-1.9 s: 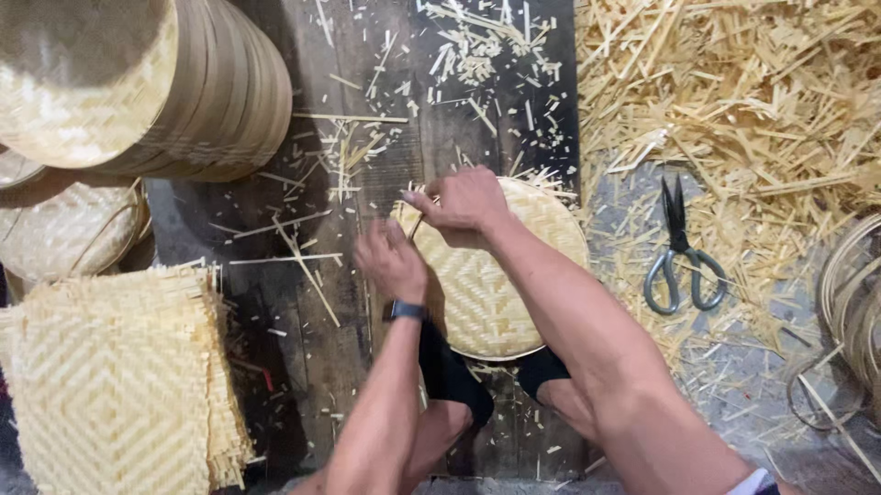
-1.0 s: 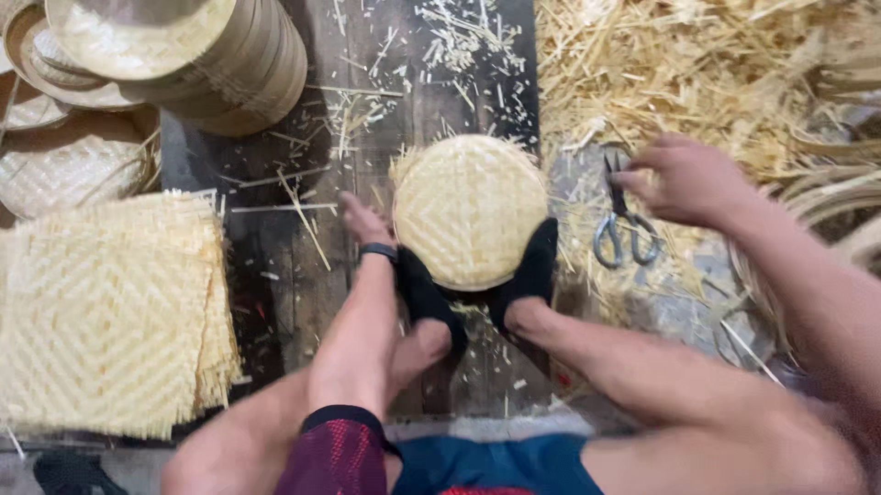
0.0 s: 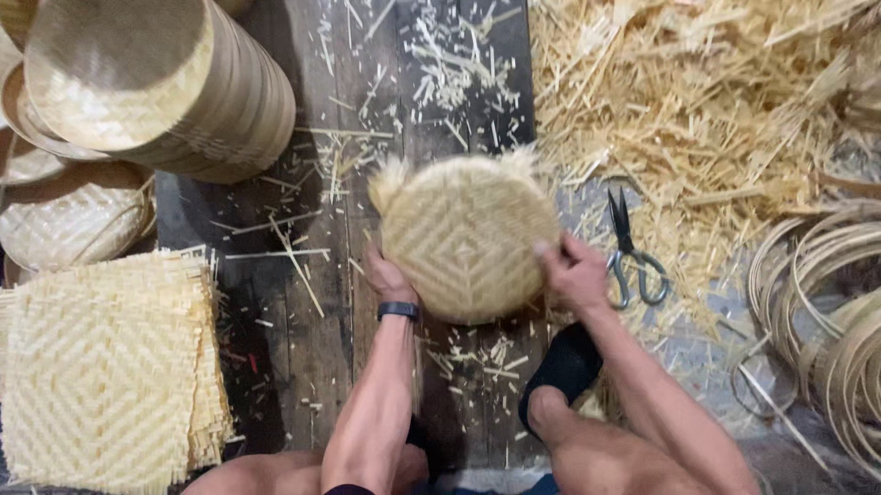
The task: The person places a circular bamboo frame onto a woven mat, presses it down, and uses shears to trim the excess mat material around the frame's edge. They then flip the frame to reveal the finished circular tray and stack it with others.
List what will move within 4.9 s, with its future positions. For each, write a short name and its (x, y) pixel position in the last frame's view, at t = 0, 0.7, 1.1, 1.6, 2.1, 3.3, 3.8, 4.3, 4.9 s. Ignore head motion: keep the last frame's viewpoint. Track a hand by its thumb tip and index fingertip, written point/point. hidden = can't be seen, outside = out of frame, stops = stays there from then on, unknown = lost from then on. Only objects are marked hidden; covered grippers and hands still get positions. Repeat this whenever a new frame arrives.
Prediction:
round woven bamboo tray: (468, 239) (492, 256) (497, 244) (492, 258) (481, 244) (493, 254) (498, 251) (503, 252) (511, 260)
metal shears: (628, 252) (628, 252) (628, 252) (619, 255) (616, 287) (564, 278) (568, 280) (578, 272) (552, 252)
left hand: (367, 245)/(392, 240) (490, 274)/(455, 257) (481, 289)/(472, 299) (517, 244)/(450, 237) (515, 273)/(495, 233) (514, 283)/(500, 235) (513, 288)/(503, 237) (509, 301)/(513, 250) (501, 316)/(520, 267)
right hand: (545, 248)/(550, 245) (502, 260)/(505, 217) (505, 263)/(503, 225) (611, 278)/(636, 259) (614, 312)/(611, 311) (561, 294)/(584, 295) (567, 291)/(581, 298) (575, 280)/(599, 283) (565, 271)/(582, 251)

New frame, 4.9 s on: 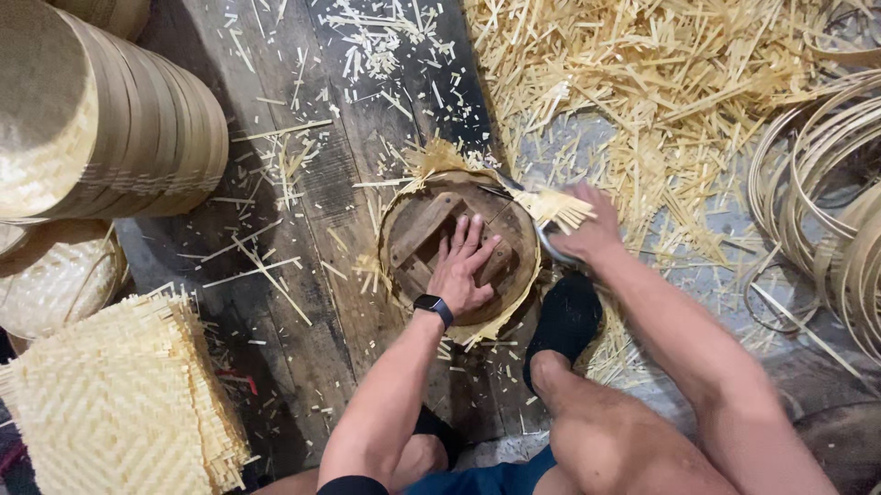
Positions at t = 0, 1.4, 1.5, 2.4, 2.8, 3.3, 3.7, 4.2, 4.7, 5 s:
round woven bamboo tray: (460, 250) (460, 255) (457, 256) (453, 260) (440, 255) (440, 253) (438, 254) (437, 258) (440, 248) (445, 248)
round wooden mold: (458, 253) (460, 256) (457, 257) (453, 262) (440, 257) (441, 256) (438, 257) (436, 262) (440, 252) (443, 251)
left hand: (488, 290)/(498, 236) (501, 297)/(474, 237) (495, 299)/(471, 241) (488, 223)/(409, 224) (491, 242)/(424, 205) (491, 265)/(446, 206) (485, 289)/(467, 217) (497, 238)/(432, 238) (497, 276)/(453, 233) (491, 301)/(463, 241)

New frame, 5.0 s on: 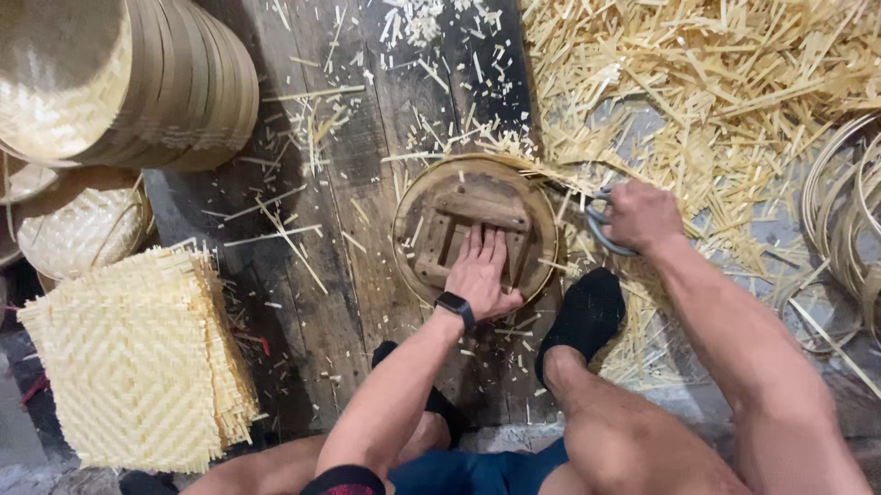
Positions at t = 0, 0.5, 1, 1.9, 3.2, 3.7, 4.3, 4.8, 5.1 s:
round woven bamboo tray: (475, 235) (476, 239) (473, 239) (480, 246) (482, 237) (484, 207) (491, 198) (514, 196) (484, 195)
round wooden mold: (474, 238) (475, 241) (472, 242) (477, 251) (479, 242) (484, 210) (489, 201) (531, 219) (599, 272)
metal shears: (593, 203) (583, 202) (565, 193) (678, 180) stops
left hand: (517, 294)/(495, 230) (487, 313)/(500, 245) (456, 317)/(495, 259) (503, 166)/(496, 160) (410, 206)/(401, 205) (421, 254)/(421, 261) (421, 255)/(428, 257) (471, 267)/(449, 232) (421, 244)/(411, 204)
right hand: (592, 211)/(620, 212) (589, 215)/(616, 184) (586, 205)/(607, 179) (582, 235)/(592, 242) (557, 251)/(564, 251) (559, 229)/(568, 223) (564, 237)/(585, 224) (540, 208)/(506, 211) (699, 250)/(649, 215)

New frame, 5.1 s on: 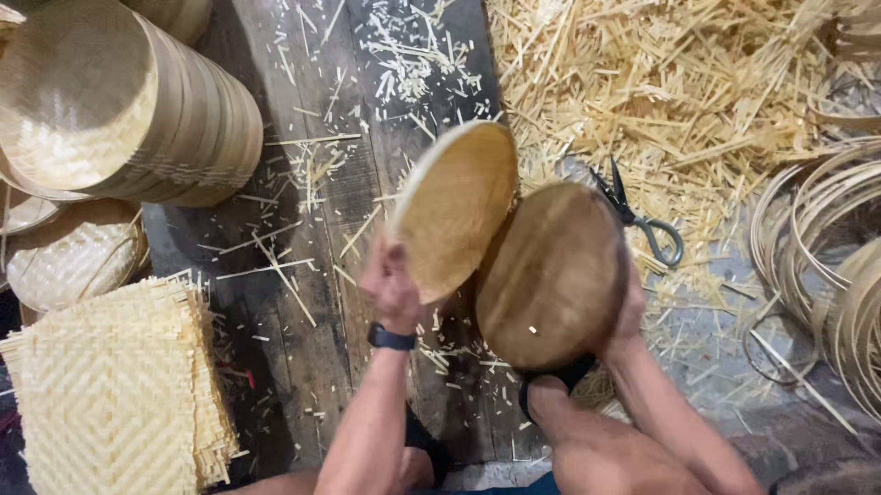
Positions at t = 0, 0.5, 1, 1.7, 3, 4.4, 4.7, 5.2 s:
round woven bamboo tray: (452, 210) (415, 227) (439, 229) outside (39, 151) stops
round wooden mold: (551, 278) (442, 235) (442, 235) (442, 235) (442, 235) (442, 235) (442, 235) hidden
square woven bamboo mat: (102, 393) (102, 393) (102, 393) (102, 393) (104, 404) outside outside (452, 233)
left hand: (395, 249)/(388, 218) (318, 199)/(336, 210) (522, 292)/(519, 255) (101, 157)/(109, 138) (173, 392)/(175, 397) outside (58, 487)/outside (391, 262)/(368, 257)
right hand: (628, 253)/(590, 229) (545, 269)/(511, 273) (539, 293)/(542, 299) (539, 289)/(543, 293) (538, 284)/(545, 289) (532, 282)/(536, 286) (540, 273)/(541, 277) (537, 249)/(538, 243)

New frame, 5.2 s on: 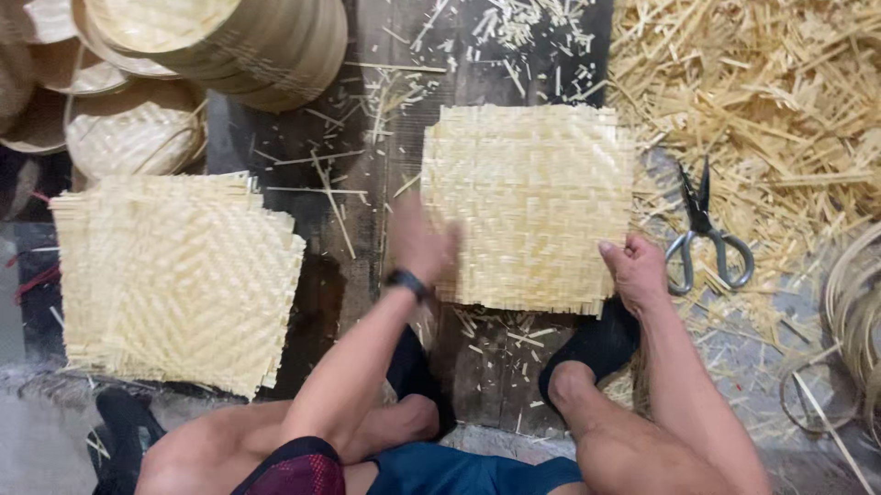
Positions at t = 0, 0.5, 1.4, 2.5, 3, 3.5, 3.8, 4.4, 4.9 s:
square woven bamboo mat: (529, 206) (517, 196) (511, 199) (530, 208) (540, 199) stops
bamboo hoop: hidden hidden hidden outside outside outside outside (623, 144) (622, 144)
left hand: (450, 224)/(428, 214) (438, 218)/(425, 214) (436, 220)/(422, 211) (432, 211)/(415, 205) (407, 202)/(367, 194) (395, 199)/(358, 198) (444, 162)/(400, 126) (418, 118)/(448, 134) (539, 234)/(544, 238)
right hand: (601, 246)/(602, 241) (539, 243)/(556, 208) (504, 260)/(511, 215) outside outside outside outside (878, 78)/(835, 36) (793, 94)/(724, 78)

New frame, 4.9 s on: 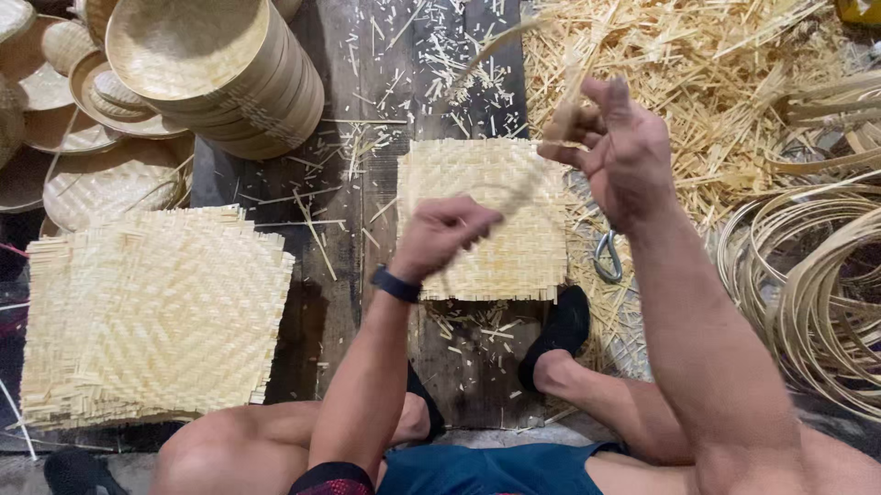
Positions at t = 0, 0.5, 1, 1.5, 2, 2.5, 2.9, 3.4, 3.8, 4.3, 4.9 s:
bamboo hoop: (530, 138) (491, 223) (502, 262) (503, 226) (498, 173) (480, 148) (469, 159) (471, 218) (461, 226) stops
left hand: (483, 212)/(487, 219) (390, 142)/(393, 175) (435, 169)/(431, 194) (396, 164)/(401, 193) (374, 169)/(404, 184) (356, 171)/(377, 190) (346, 171)/(368, 188) (391, 226)/(388, 225) (388, 235)/(382, 231) stops
right hand: (619, 91)/(584, 96) (587, 144)/(578, 182) (567, 171)/(587, 201) (590, 159)/(599, 184) (622, 150)/(595, 184) (604, 167)/(576, 204) (586, 184)/(551, 211) (545, 213)/(547, 207) (530, 221)/(537, 216) stops

